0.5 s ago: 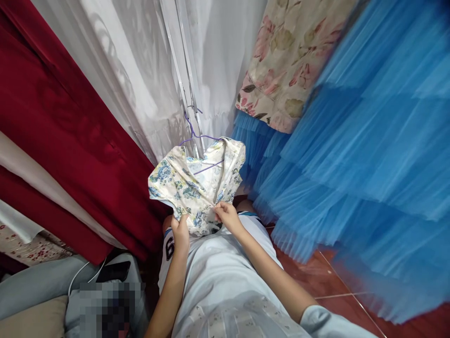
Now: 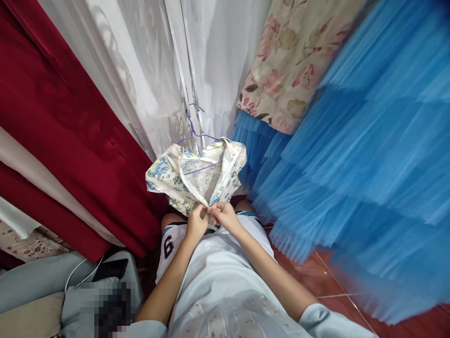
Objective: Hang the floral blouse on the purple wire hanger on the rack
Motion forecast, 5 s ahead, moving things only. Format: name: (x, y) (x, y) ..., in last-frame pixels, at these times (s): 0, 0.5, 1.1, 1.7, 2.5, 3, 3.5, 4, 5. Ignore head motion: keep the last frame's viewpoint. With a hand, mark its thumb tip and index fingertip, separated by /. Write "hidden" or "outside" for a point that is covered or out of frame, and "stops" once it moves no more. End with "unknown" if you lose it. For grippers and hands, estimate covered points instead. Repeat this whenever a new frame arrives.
white blouse with blue floral print: (198, 182) (196, 181) (200, 185) (193, 183) (212, 210) (226, 198) (204, 188) (207, 185) (197, 180)
purple wire hanger: (196, 146) (196, 146) (196, 146) (196, 146) (196, 146) (196, 146) (196, 146) (196, 146) (170, 133)
left hand: (210, 214)/(211, 213) (199, 209)/(198, 210) (200, 157)/(202, 153) (161, 140)/(162, 142) (205, 181)/(204, 177) (207, 210)/(205, 212) (167, 181)/(170, 183) (149, 175)/(146, 177) (160, 148)/(160, 153)
right hand: (209, 209)/(210, 215) (204, 149)/(202, 154) (202, 156)/(206, 162) (205, 176)/(209, 180) (198, 202)/(199, 202) (239, 181)/(242, 183) (221, 148)/(218, 144) (225, 148)/(216, 142) (219, 131)/(215, 143)

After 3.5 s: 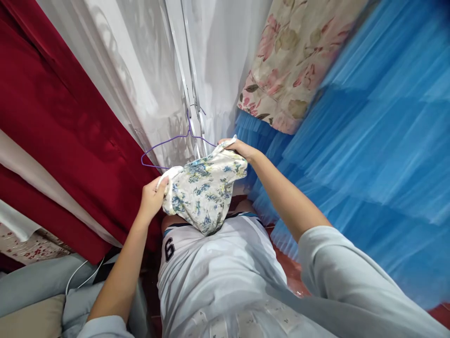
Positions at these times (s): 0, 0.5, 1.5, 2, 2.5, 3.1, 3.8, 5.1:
white blouse with blue floral print: (205, 190) (208, 187) (198, 181) (150, 220) (201, 181) (202, 187) (205, 186) (208, 179)
purple wire hanger: (191, 150) (191, 150) (173, 137) (164, 169) (207, 128) (199, 141) (203, 141) (203, 141)
left hand: (168, 183)/(171, 184) (150, 177)/(147, 179) (161, 149)/(161, 154) unknown
right hand: (222, 149)/(219, 145) (226, 149)/(217, 143) (221, 132)/(217, 144) (224, 170)/(218, 177) (257, 145)/(253, 154) (252, 149)/(247, 157) (207, 199)/(209, 205) (217, 151)/(212, 156)

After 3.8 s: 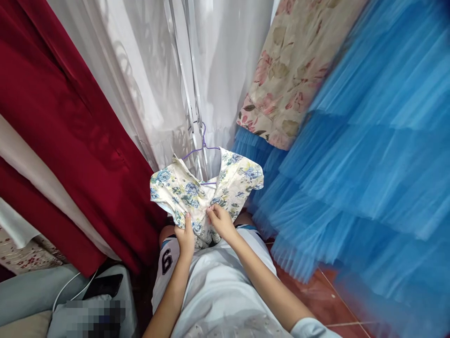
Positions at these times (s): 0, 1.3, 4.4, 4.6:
white blouse with blue floral print: (205, 197) (208, 190) (241, 203) (233, 215)
left hand: (189, 216)/(185, 211) (220, 222)/(221, 220) (250, 183)/(246, 191) (243, 187)/(240, 195)
right hand: (207, 210)/(209, 216) (217, 165)/(213, 168) (250, 205)/(252, 201) unknown

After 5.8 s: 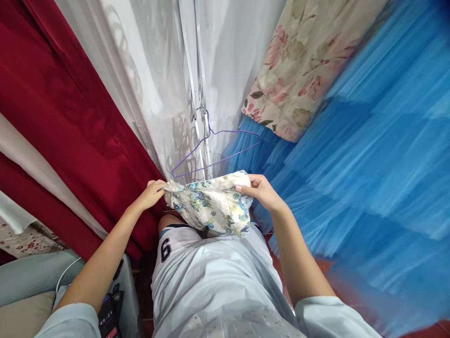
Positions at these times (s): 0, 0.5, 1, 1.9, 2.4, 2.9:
white blouse with blue floral print: (211, 204) (211, 192) (209, 188) stops
left hand: (167, 189)/(173, 189) (176, 167)/(178, 168) (176, 160)/(174, 163) (162, 159)/(163, 156) (161, 161)/(162, 160) (155, 167)/(159, 166)
right hand: (237, 190)/(233, 186) (239, 168)/(239, 161) (246, 152)/(244, 145) (253, 160)/(243, 168) unknown

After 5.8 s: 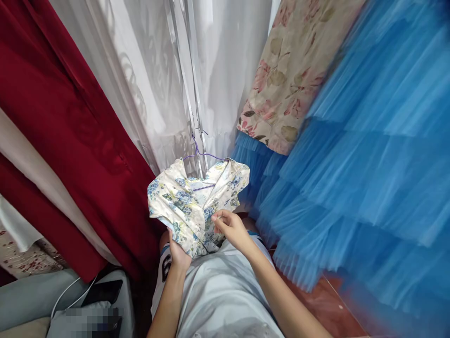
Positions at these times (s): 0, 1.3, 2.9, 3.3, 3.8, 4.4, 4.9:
white blouse with blue floral print: (195, 207) (198, 198) (201, 201) (215, 204) (232, 195) (241, 202) (227, 227)
right hand: (212, 219)/(213, 221) (206, 205)/(208, 211) (206, 195)/(210, 199) (225, 198)/(229, 204) (248, 199)/(248, 206) (248, 215)/(250, 219) (234, 226)/(233, 226)

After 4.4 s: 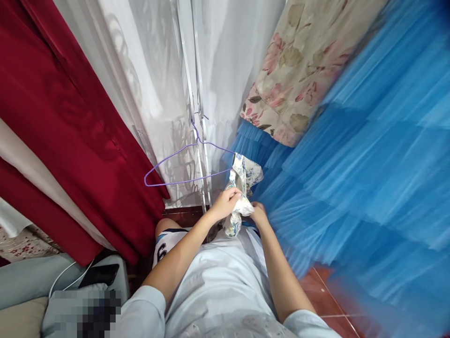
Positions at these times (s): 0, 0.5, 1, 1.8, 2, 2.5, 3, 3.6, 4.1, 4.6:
white blouse with blue floral print: (240, 194) (224, 218) (237, 222) (211, 214) (207, 208) (197, 200) (201, 203) (210, 194) (208, 191) (204, 192)
left hand: (241, 195)/(243, 198) (232, 196)/(234, 199) (229, 232)/(231, 217) (163, 201)/(168, 202) (157, 193)/(164, 195) (164, 168)/(164, 179) (179, 158)/(178, 160) (160, 166)/(161, 163) (153, 170)/(157, 171) (145, 177)/(149, 177)
right hand: (246, 207)/(247, 211) (232, 218)/(231, 217) (238, 201)/(233, 204) (245, 196)/(242, 189) (234, 188)/(234, 176) (218, 173)/(219, 177) (233, 182)/(237, 156) (252, 161)/(252, 163) unknown

